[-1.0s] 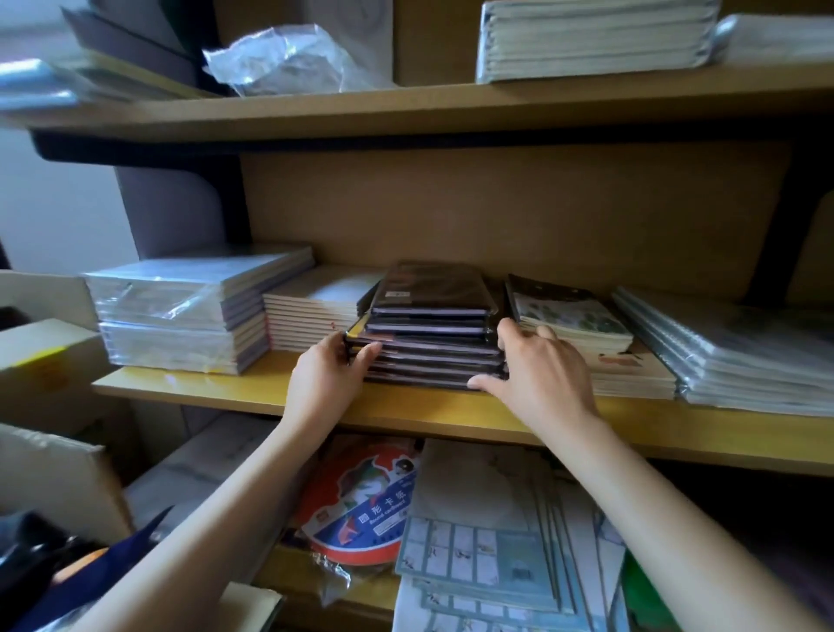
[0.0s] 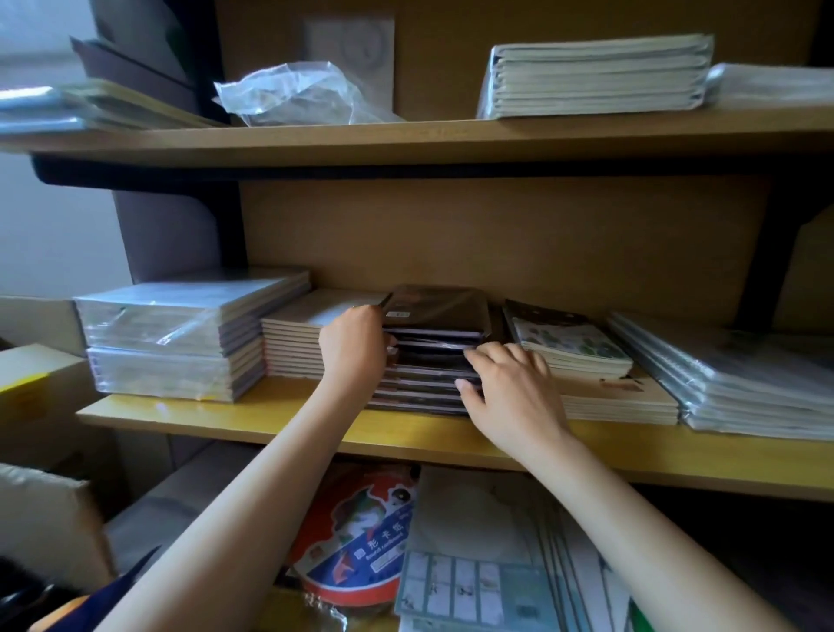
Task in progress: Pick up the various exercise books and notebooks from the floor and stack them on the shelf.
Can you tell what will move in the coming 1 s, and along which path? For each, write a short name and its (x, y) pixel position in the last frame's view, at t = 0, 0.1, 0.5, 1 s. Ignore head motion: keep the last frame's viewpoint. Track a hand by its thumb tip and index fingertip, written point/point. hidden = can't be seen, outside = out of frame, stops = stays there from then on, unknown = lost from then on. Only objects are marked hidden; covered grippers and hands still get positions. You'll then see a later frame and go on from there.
left hand: (388, 329)/(378, 323) (388, 333)/(378, 316) (420, 345)/(408, 340) (340, 348)/(296, 339)
right hand: (459, 369)/(463, 336) (453, 370)/(464, 333) (460, 364)/(473, 321) (436, 371)/(470, 327)

